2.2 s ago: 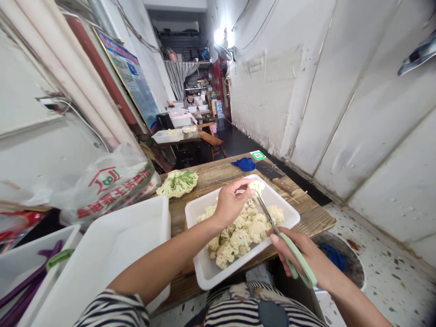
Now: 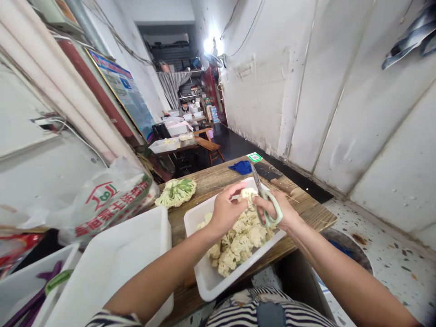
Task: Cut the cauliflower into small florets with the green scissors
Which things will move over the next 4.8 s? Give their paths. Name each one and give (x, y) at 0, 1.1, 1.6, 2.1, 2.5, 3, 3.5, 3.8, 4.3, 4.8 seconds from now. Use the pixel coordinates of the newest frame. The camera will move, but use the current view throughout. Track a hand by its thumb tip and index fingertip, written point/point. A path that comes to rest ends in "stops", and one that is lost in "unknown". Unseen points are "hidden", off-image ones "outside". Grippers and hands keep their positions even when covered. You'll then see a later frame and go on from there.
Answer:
green-handled scissors: (263, 194) (266, 189) (273, 185) (312, 204) (316, 222) (286, 234) (335, 239) (389, 259) outside (400, 271)
large cauliflower floret: hidden hidden (272, 217) (275, 214) (264, 200) (250, 191) (315, 196) (371, 206) outside (402, 235)
left hand: (247, 200)/(248, 184) (245, 199)/(248, 184) (249, 198)/(249, 192) (280, 225)/(274, 207) (262, 206)/(261, 192) (252, 197)/(242, 180) (300, 208)/(316, 196) (339, 215)/(372, 215) (399, 240)/outside (377, 242)/(397, 240)
right hand: (248, 200)/(260, 207) (253, 188)/(262, 201) (261, 183)/(265, 191) (299, 204)/(303, 216) (304, 220)/(301, 228) (278, 237)/(271, 231) (335, 237)/(311, 235) (398, 258)/(354, 246) outside/(435, 298) (393, 257)/(378, 263)

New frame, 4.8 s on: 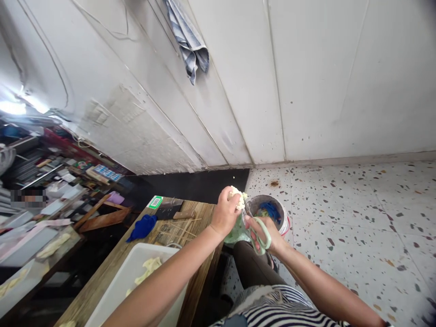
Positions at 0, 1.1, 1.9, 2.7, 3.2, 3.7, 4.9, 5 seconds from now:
green-handled scissors: (251, 221) outside outside outside (97, 307) (88, 312) (94, 293) (96, 292)
large cauliflower floret: (238, 198) (72, 311) outside outside outside outside outside outside
left hand: (239, 210)/(243, 200) (80, 310)/(72, 298) outside outside/(72, 312) outside/(61, 315) (92, 325)/(75, 307) outside/(38, 305) (78, 326)/(41, 305)
right hand: (243, 217)/(243, 226) outside outside outside (64, 325)/(103, 317) outside (64, 325)/(96, 314) (67, 326)/(97, 315)

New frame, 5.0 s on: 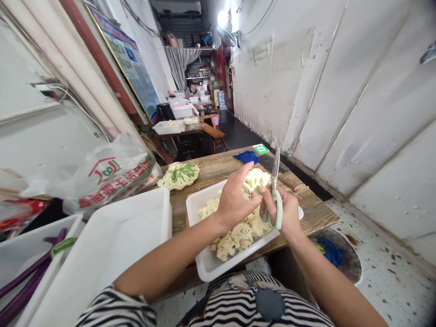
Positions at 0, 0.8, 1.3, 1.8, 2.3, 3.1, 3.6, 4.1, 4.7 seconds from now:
green-handled scissors: (275, 188) (281, 197) (281, 196) (283, 221) (283, 221) (279, 218) (280, 199) (263, 181) (280, 210)
large cauliflower floret: (256, 182) (264, 181) (243, 180) (247, 178) (248, 179) (248, 187) (241, 181) (242, 190) (238, 172)
left hand: (252, 193)/(254, 165) (245, 196)/(242, 177) (244, 176)/(245, 180) (248, 175)/(246, 176) (252, 177)/(247, 178) (256, 183)/(248, 186) (244, 180)/(241, 180) (240, 191)/(242, 187) (239, 176)/(238, 168)
right hand: (256, 190)/(260, 198) (272, 182)/(279, 207) (278, 198)/(268, 203) (275, 229)/(267, 226) (277, 233)/(268, 226) (265, 222)/(274, 230) (266, 204)/(269, 208) (256, 186)/(256, 180) (271, 210)/(262, 206)

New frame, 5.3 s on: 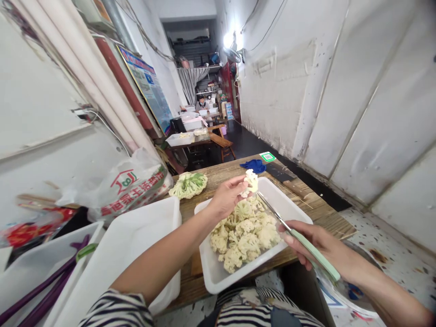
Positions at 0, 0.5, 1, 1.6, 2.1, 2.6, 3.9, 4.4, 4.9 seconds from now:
green-handled scissors: (289, 230) (293, 228) (288, 231) (330, 228) (332, 249) (309, 254) (278, 246) (285, 240) (283, 200)
large cauliflower floret: (251, 182) (258, 183) (258, 193) hidden hidden hidden hidden hidden hidden
branching cauliflower floret: hidden hidden hidden hidden (248, 211) (239, 194) (249, 202) (246, 197) (260, 203)
left hand: (250, 183)/(251, 177) (253, 184)/(256, 176) (259, 194)/(260, 193) (254, 192)/(258, 190) (247, 222)/(255, 204) (246, 203)/(242, 189) (240, 209)/(249, 195) (243, 204)/(243, 189) (266, 214)/(260, 199)
right hand: (280, 238)/(274, 231) (283, 239)/(280, 231) (278, 243)/(294, 251) (345, 228)/(316, 228) (336, 249)/(311, 246) (312, 255)/(288, 253) (265, 257)/(274, 264) (275, 253)/(293, 262) (274, 206)/(278, 208)

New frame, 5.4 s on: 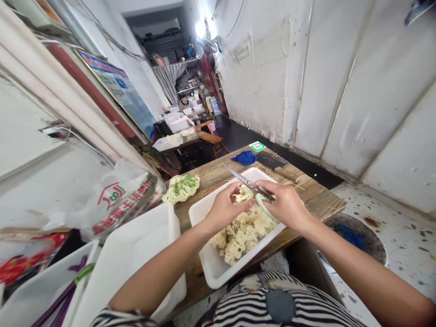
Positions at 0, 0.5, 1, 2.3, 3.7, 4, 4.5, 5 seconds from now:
green-handled scissors: (256, 191) (257, 191) (257, 191) (286, 168) (280, 223) (278, 219) (281, 223) (283, 223)
branching cauliflower floret: (244, 194) (244, 196) (243, 195) (273, 178) (245, 176) (248, 180) (247, 178) (252, 180)
left hand: (258, 202)/(251, 188) (254, 206)/(243, 191) (250, 205)/(242, 189) (233, 205)/(239, 200) (241, 178)/(239, 171) (244, 181)/(243, 175) (244, 179)/(244, 175) (247, 181)/(247, 177)
right hand: (258, 198)/(252, 187) (255, 198)/(251, 189) (253, 200)/(251, 187) (276, 174)/(275, 167) (280, 230)/(272, 229) (272, 225)/(269, 227) (280, 225)/(270, 229) (279, 226)/(271, 227)

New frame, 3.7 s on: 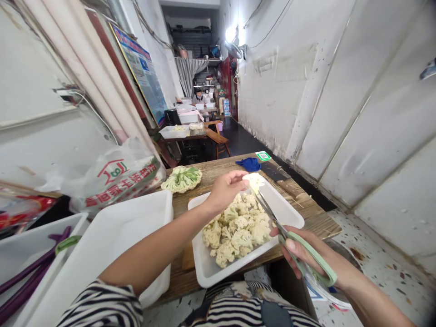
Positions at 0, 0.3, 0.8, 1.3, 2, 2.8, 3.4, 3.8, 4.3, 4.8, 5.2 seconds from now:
green-handled scissors: (284, 234) (282, 230) (284, 234) (287, 235) (281, 233) (300, 216) (284, 236) (277, 239) stops
branching cauliflower floret: (254, 182) (256, 186) (256, 184) (260, 188) (258, 192) hidden hidden hidden hidden hidden hidden
slender cauliflower floret: hidden hidden hidden hidden hidden hidden (233, 203) (242, 195) (247, 195) (248, 199) (248, 201)
left hand: (251, 183)/(249, 176) (252, 186)/(252, 181) (253, 185)/(253, 181) (256, 187)/(255, 183) (257, 193)/(257, 190) (234, 211)/(237, 201) (234, 209)/(233, 204) (244, 197)/(237, 191) (244, 197)/(249, 192) (244, 202)/(250, 198) (248, 205)/(252, 200)
right hand: (285, 241)/(273, 239) (279, 234)/(270, 236) (285, 236)/(270, 239) (285, 237)/(271, 237) (271, 231)/(277, 246) (305, 213)/(285, 220) (289, 234)/(269, 242) (280, 239)/(265, 251) (271, 248)/(267, 258) (270, 245)/(270, 261) (270, 244)/(270, 256)

